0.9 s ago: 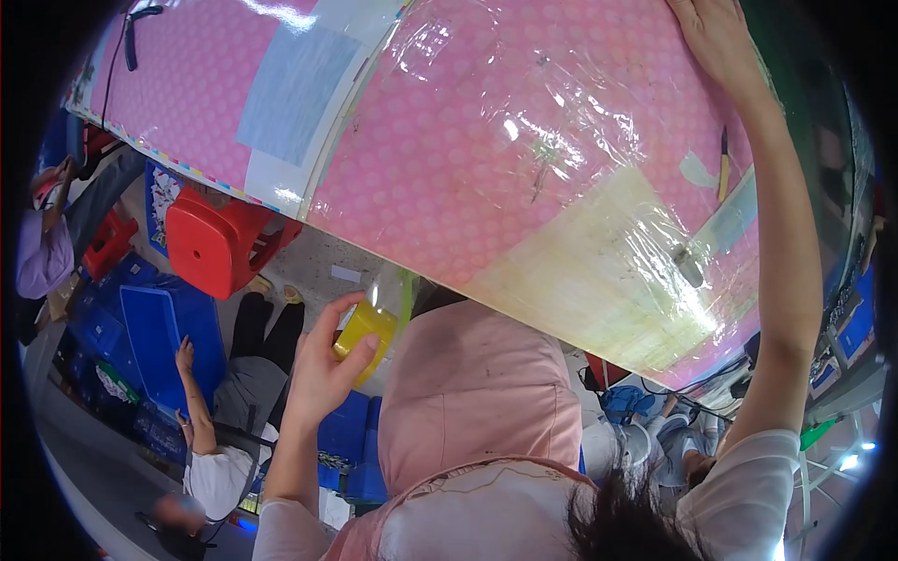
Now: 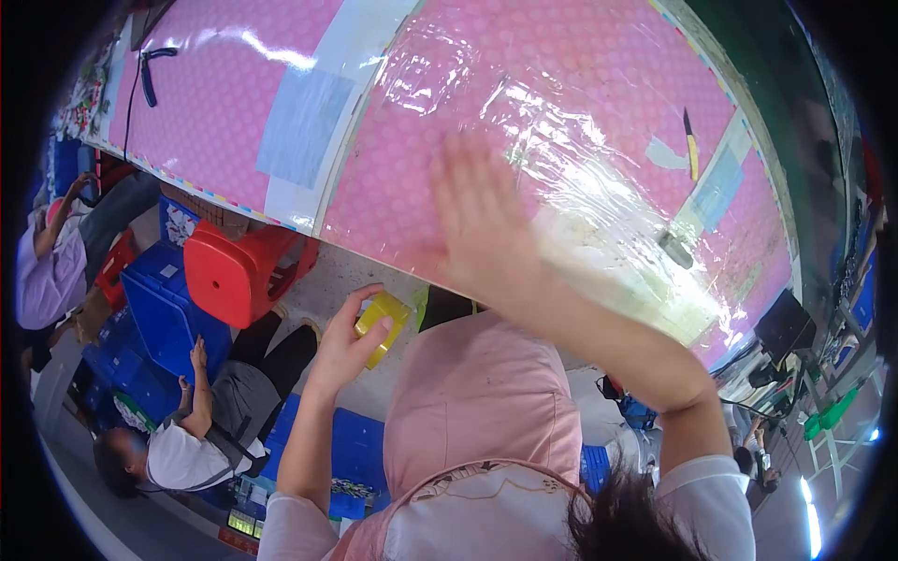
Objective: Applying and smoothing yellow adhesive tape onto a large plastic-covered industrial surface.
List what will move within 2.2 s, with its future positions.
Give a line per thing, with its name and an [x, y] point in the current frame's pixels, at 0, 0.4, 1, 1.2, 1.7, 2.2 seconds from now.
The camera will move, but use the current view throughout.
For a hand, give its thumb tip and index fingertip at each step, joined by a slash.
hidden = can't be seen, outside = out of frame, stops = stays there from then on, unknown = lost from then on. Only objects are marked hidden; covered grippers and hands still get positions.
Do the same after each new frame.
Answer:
roll of yellow adhesive tape: [382, 327] [380, 325] [376, 323] [381, 321] [389, 306] [388, 291]
left hand: [389, 320]/[379, 287] [388, 320]/[381, 288] [383, 321]/[375, 289] [386, 319]/[382, 284] [396, 308]/[397, 265] [397, 294]/[398, 253]
right hand: [413, 247]/[439, 154] [474, 145]/[501, 70] [470, 137]/[496, 58] [503, 13]/outside [431, 122]/[507, 56] [388, 321]/[405, 247]

